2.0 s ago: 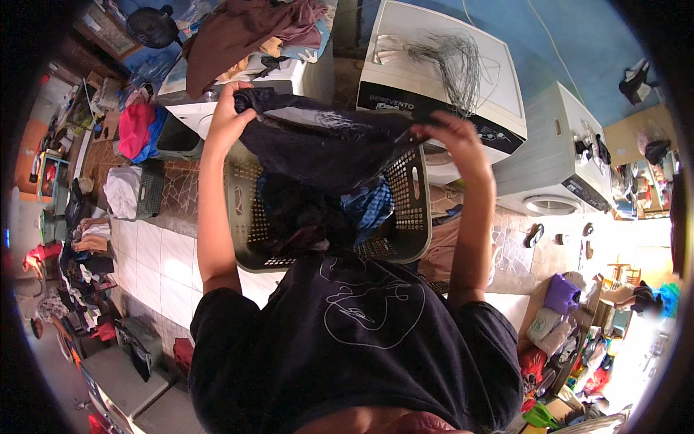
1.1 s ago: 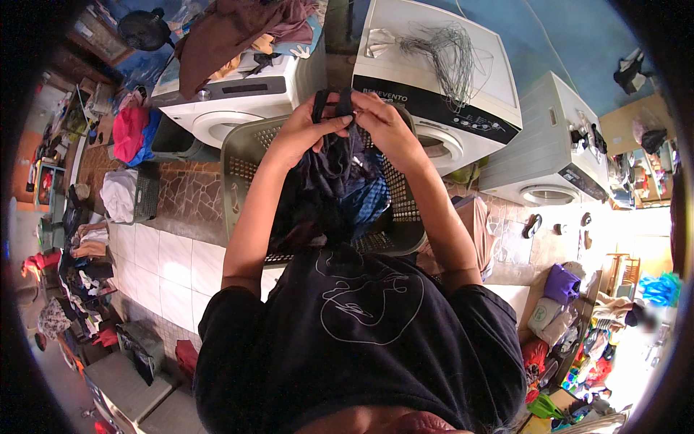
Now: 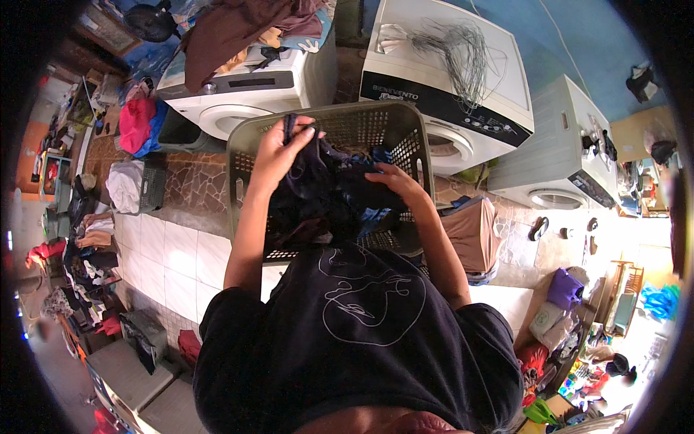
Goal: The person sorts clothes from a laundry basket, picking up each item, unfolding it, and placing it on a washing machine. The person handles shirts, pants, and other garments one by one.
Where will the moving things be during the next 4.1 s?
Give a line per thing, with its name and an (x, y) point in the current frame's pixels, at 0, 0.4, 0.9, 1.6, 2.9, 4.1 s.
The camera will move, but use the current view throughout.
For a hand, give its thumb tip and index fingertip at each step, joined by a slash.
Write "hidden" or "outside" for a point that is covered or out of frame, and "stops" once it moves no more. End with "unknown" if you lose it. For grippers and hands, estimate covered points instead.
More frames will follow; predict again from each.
dark navy underwear: (329, 182) (345, 190) (329, 117) (352, 129) (342, 179) (328, 168)
thin wire hanger: hidden hidden hidden (473, 58) (476, 61) (480, 38)
left hand: (311, 131)/(311, 122) (346, 158)/(355, 139) (198, 92)/(209, 74) (285, 86)/(303, 85) (334, 179)/(339, 184) (312, 138)/(304, 144)
right hand: (368, 175)/(368, 167) (335, 165)/(329, 152) (419, 124)/(390, 125) (442, 114)/(427, 106) (467, 42)/(463, 38) (473, 8)/(478, 15)

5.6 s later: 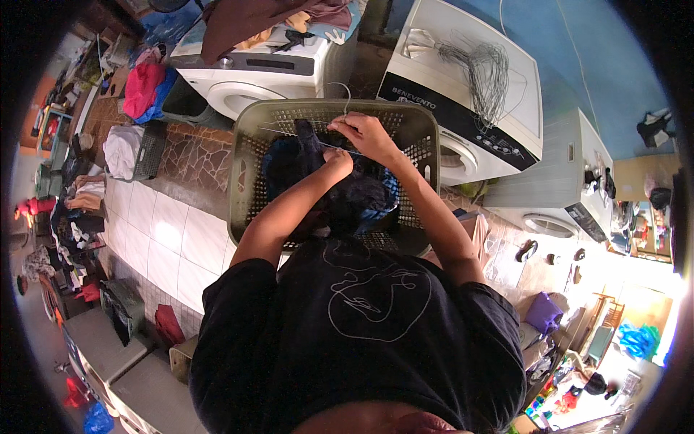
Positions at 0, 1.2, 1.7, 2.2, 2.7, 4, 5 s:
dark navy underwear: (342, 190) (353, 147) (363, 150) (396, 160) (460, 154) (450, 251) (460, 250)
thin wire hanger: (331, 136) (387, 125) (388, 131) (423, 134) (533, 126) (482, 270) hidden
left hand: (348, 161)/(345, 150) (402, 223)/(399, 212) (416, 207)/(410, 205) (391, 100)/(371, 84) (403, 153)/(396, 110) (394, 188)/(400, 191) (329, 196)/(319, 188)
right hand: (338, 127)/(334, 125) (395, 73)/(385, 79) (394, 86)/(386, 88) (439, 108)/(428, 107) (590, 117)/(578, 106) (498, 264)/(496, 263) (336, 222)/(345, 195)

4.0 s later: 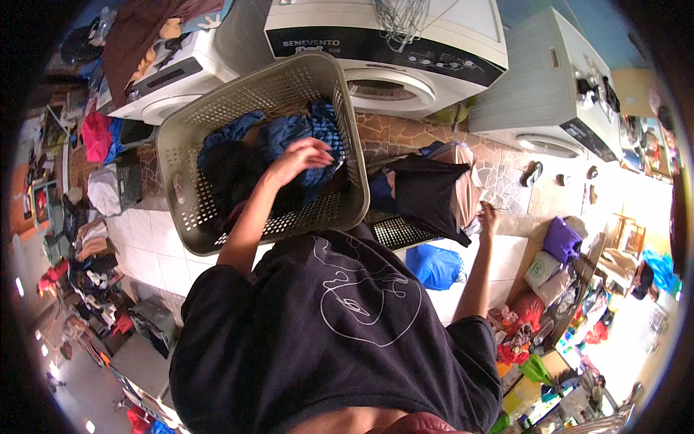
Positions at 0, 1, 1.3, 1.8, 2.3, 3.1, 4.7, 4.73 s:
black shorts: (266, 195) (260, 195) (252, 182) (189, 134) (222, 162) (169, 170) (244, 120) (243, 122)
left hand: (315, 149)/(325, 150) (261, 176)/(253, 170) (235, 177)/(232, 155) (293, 162)/(275, 119) (212, 130)/(227, 126) (151, 130)/(139, 129) (229, 75)/(245, 81) (228, 74)/(245, 80)
right hand: (485, 202)/(482, 201) (274, 200)/(279, 169) (281, 176)/(288, 169) (262, 55)/(276, 39) outside (230, 108)/(240, 64) outside outside

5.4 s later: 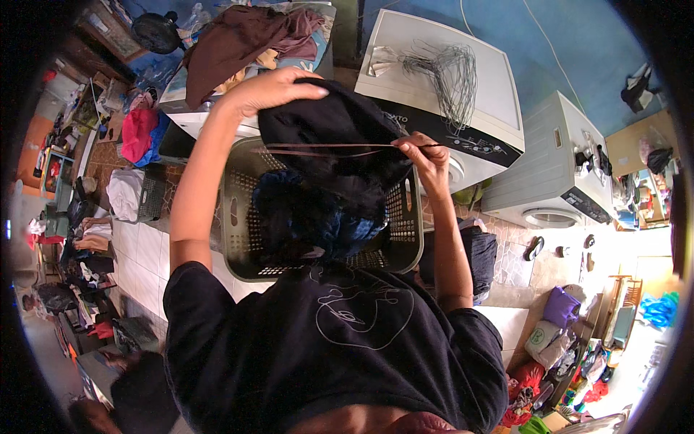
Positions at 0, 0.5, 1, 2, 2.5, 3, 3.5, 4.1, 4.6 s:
black shorts: (331, 136) (350, 132) (477, 169) (459, 254) stops
thin wire hanger: (363, 149) (371, 116) (532, 169) (475, 275) hidden hidden hidden hidden hidden
black trousers: (282, 212) (282, 212) (282, 212) (282, 212) (284, 208) (333, 190) (331, 165) (300, 151) (283, 181)
left hand: (323, 93)/(325, 90) (277, 55)/(287, 43) (406, 152)/(387, 86) (431, 237)/(438, 236) (305, 215)/(287, 200) (330, 180)/(331, 182) (279, 168)/(275, 149) (247, 127)/(263, 129) (186, 131)/(192, 129)
right hand: (409, 144)/(404, 143) (409, 123)/(414, 123) (578, 143)/(572, 139) (487, 272)/(482, 274) (511, 228)/(517, 230) (356, 198)/(357, 173) (412, 140)/(396, 121) (400, 133)/(402, 110) (355, 187)/(355, 180)

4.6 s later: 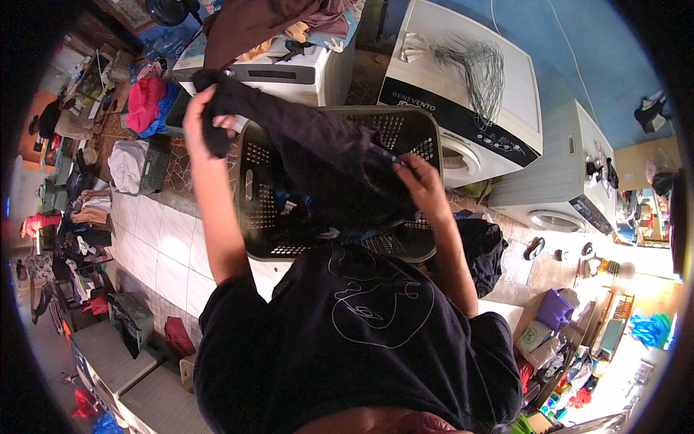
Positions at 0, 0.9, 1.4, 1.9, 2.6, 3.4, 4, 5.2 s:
black trousers: (325, 157) (371, 177) (367, 154) (357, 144) (366, 175) (370, 180) (369, 189) (386, 171)
thin wire hanger: hidden hidden hidden hidden (478, 71) (473, 91) (416, 212) (414, 153)
left hand: (216, 94)/(223, 92) (374, 148)/(374, 115) (363, 94)/(370, 84) (284, 99)/(277, 87) (339, 183)/(339, 172) (349, 152)/(347, 148) (398, 145)/(394, 141) (389, 204)/(376, 179)
right hand: (393, 171)/(391, 163) (383, 129)/(385, 113) (386, 108)/(395, 88) (396, 174)/(404, 155) (467, 53)/(466, 47) (497, 69)/(504, 76) (430, 187)/(423, 192) (421, 124)/(412, 131)

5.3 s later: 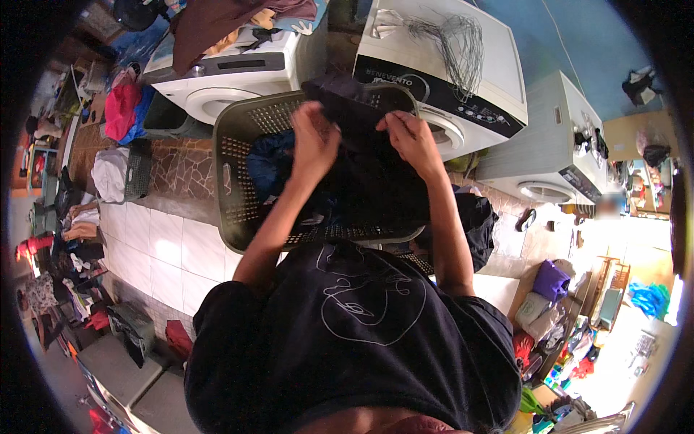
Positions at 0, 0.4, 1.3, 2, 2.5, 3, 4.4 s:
black trousers: (367, 163) (327, 142) (572, 121) (446, 226) (456, 224) stops
thin wire hanger: (380, 130) (389, 147) (647, 187) (465, 243) hidden hidden hidden
maroon cloth: hidden hidden (276, 214) (276, 214) (283, 219) (290, 224) (330, 151)
left hand: (335, 126)/(314, 109) (251, 63)/(250, 65) (510, 211)/(506, 187) (428, 219)/(434, 221) (304, 200)/(296, 172) (291, 226)/(270, 204) (180, 111)/(179, 106)
right hand: (393, 116)/(386, 129) (415, 138)/(408, 149) (667, 196)/(667, 182) (476, 246)/(473, 245) (531, 211)/(536, 213) (386, 180)/(383, 173) (472, 128)/(459, 127)

